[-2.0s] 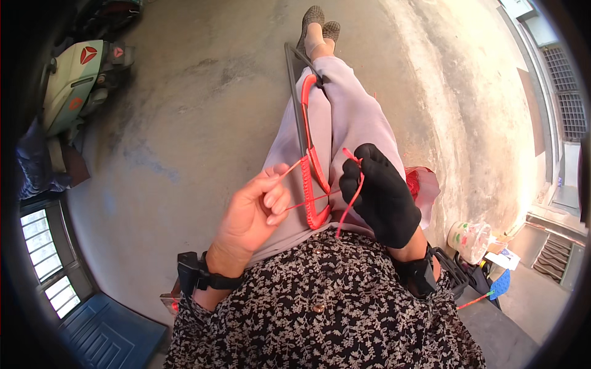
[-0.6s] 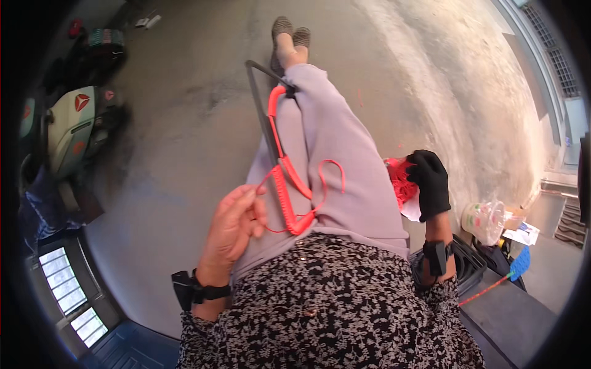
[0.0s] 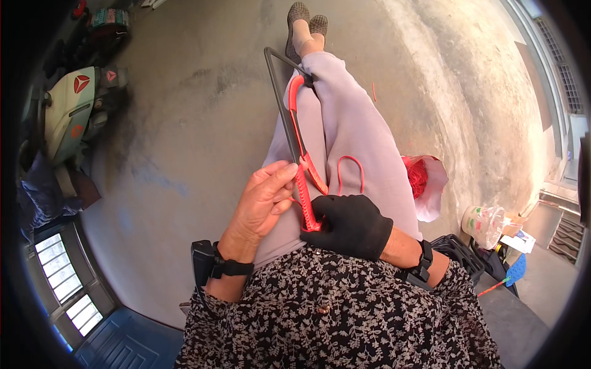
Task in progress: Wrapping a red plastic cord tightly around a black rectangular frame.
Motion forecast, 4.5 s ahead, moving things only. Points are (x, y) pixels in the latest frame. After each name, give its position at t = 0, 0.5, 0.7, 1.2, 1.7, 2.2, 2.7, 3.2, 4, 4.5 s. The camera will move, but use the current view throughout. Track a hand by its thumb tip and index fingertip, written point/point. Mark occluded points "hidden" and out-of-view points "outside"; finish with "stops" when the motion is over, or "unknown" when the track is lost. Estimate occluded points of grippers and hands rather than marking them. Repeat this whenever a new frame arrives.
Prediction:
red plastic cord strand: (344, 164) (341, 177) (316, 214) (307, 165) (298, 182) (223, 229) (328, 185) (307, 143) (285, 196) (284, 180)
left hand: (290, 165)/(302, 168) (286, 186)/(291, 192) (279, 203)/(287, 212) (298, 175)/(306, 170) (282, 171)/(288, 172) (170, 269)/(178, 263) (320, 190)/(301, 170) (301, 185)/(299, 183) (240, 176)/(270, 170) (252, 172)/(273, 169)
right hand: (311, 235)/(319, 220) (327, 232)/(330, 218) (344, 225)/(338, 210) (320, 179)/(323, 183) (325, 183)/(328, 177) (303, 191)/(298, 184) (345, 193)/(337, 202) (325, 178)/(322, 173) (326, 212)/(328, 213) (338, 181)/(337, 184)

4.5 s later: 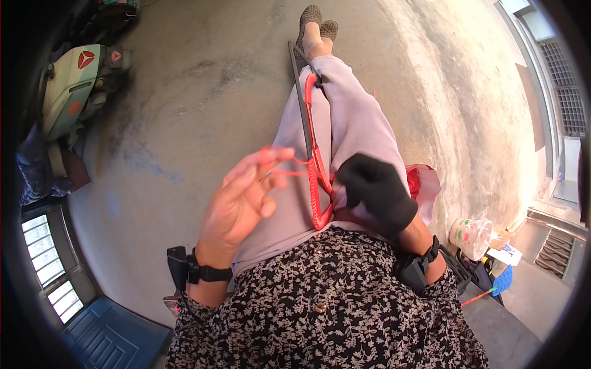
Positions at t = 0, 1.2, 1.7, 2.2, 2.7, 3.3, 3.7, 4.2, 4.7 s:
black rectangular frame with inner ring: (310, 137) (311, 133) (311, 135) (311, 134) (310, 133) (313, 135) (316, 130) (304, 134) (355, 130)
red plastic cord strand: (288, 172) (277, 152) (311, 135) (317, 145) (334, 190) (275, 207) (296, 173) (354, 197) (400, 269)
left hand: (259, 160)/(279, 159) (248, 177)/(250, 168) (309, 171)/(309, 173) (308, 179)/(305, 176) (276, 150)/(302, 141) (266, 197)/(273, 209) (282, 171)/(292, 176) (304, 153)/(322, 148) (359, 227)/(360, 215)
right hand: (341, 178)/(339, 182) (324, 159)/(317, 157) (346, 154)/(338, 157) (321, 169)/(320, 161) (341, 197)/(338, 194) (311, 209)/(317, 211) (319, 209)/(321, 201) (378, 218)/(365, 205) (455, 268)/(445, 263)

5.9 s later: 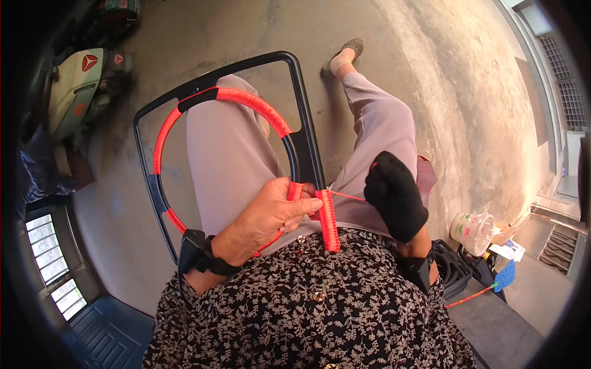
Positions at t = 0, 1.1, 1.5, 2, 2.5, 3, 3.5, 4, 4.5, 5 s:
red plastic cord strand: (349, 196) (347, 193) (336, 191) (350, 194) (316, 183) (336, 180) (354, 182) (343, 189) (318, 188) (313, 189)
left hand: (313, 203)/(310, 200) (310, 204)/(311, 191) (316, 198)/(313, 194) (309, 193)/(308, 189) (307, 194)/(311, 193) (305, 188)/(311, 190) (313, 188)/(317, 188) (314, 184)/(316, 186) (315, 185)/(317, 189) (303, 179)/(307, 172)
right hand: (360, 174)/(361, 182) (359, 182)/(357, 178) (332, 196)/(330, 190) (348, 187)/(339, 194) (324, 194)/(322, 189) (352, 179)/(351, 174) (390, 138)/(391, 147) (365, 175)/(363, 174) (336, 189)/(336, 182) (336, 181)/(321, 179)

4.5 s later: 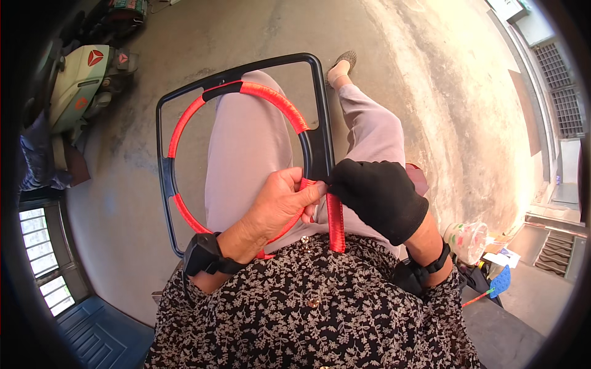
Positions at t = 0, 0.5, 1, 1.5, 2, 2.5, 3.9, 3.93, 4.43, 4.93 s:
red plastic cord strand: (325, 184) (322, 183) (336, 164) (331, 168) (363, 187) (357, 193) (347, 175) (343, 171) (342, 173) (335, 172)
left hand: (321, 183)/(322, 188) (311, 175)/(315, 170) (321, 180)/(326, 178) (322, 181)/(326, 177) (328, 190)/(325, 186) (327, 195)/(327, 183) (317, 178)/(314, 182) (318, 178)/(314, 181) (328, 177)/(331, 188) (331, 179)/(330, 187)
right hand: (342, 187)/(343, 181) (344, 178)/(330, 174) (351, 179)/(348, 168) (339, 182)/(331, 183) (395, 190)/(379, 201) (372, 172)/(364, 165) (348, 168)/(337, 172) (353, 164)/(341, 168) (343, 190)/(336, 189) (341, 182)/(339, 174)

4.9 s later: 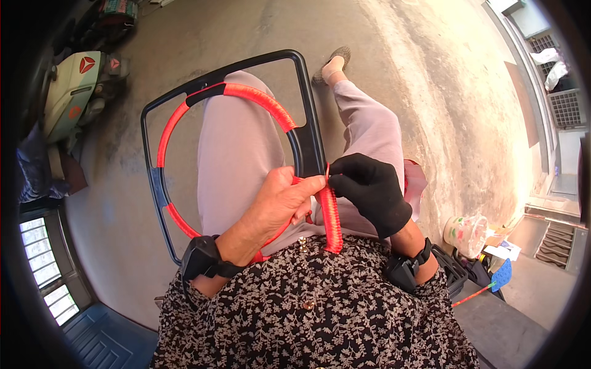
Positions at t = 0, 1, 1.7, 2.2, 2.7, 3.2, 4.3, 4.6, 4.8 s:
black rectangular frame with inner ring: (229, 161) (230, 161) (228, 161) (228, 164) (229, 161) (239, 177) (256, 181) (252, 173) (240, 160)
red plastic cord strand: (328, 172) (343, 175) (335, 185) (340, 177) stops
bundle of red cord: hidden hidden hidden hidden hidden (394, 199) (390, 206) (405, 205) (412, 208)
left hand: (323, 179)/(323, 187) (314, 173)/(317, 180) (314, 182)/(311, 189) (283, 158)/(310, 170) (303, 171)/(296, 172) (307, 174)/(304, 176) (325, 171)/(324, 183) (320, 166)/(319, 164) (279, 144)/(276, 143)
right hand: (335, 181)/(332, 173) (356, 169)/(352, 173) (340, 179)/(331, 176) (375, 170)/(369, 162) (442, 190)/(439, 186) (403, 204)/(402, 203) (387, 216)/(392, 208) (402, 215)/(401, 208) (426, 211)/(415, 200)

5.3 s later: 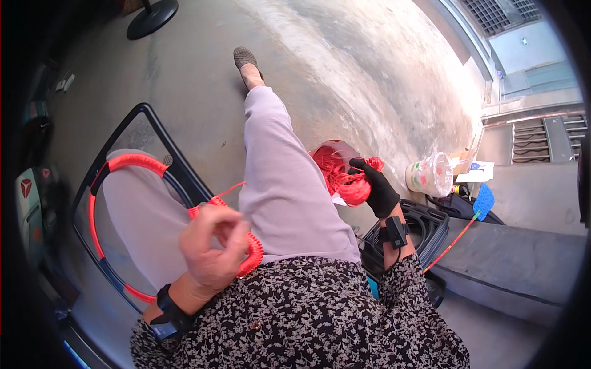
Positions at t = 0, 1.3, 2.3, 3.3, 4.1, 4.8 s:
bundle of red cord: (357, 182) (294, 210) (245, 215) (338, 199) (289, 237) (309, 197)
left hand: (236, 220)/(232, 215) (285, 224)/(286, 203) (227, 189)/(267, 202) (260, 245)/(254, 253) (242, 241)/(236, 244) (213, 219)/(218, 212)
right hand: (368, 168)/(354, 163) (346, 164)/(342, 166) (264, 216)/(237, 181) (316, 203)/(312, 188) (270, 261)/(260, 237) (287, 204)/(283, 192)

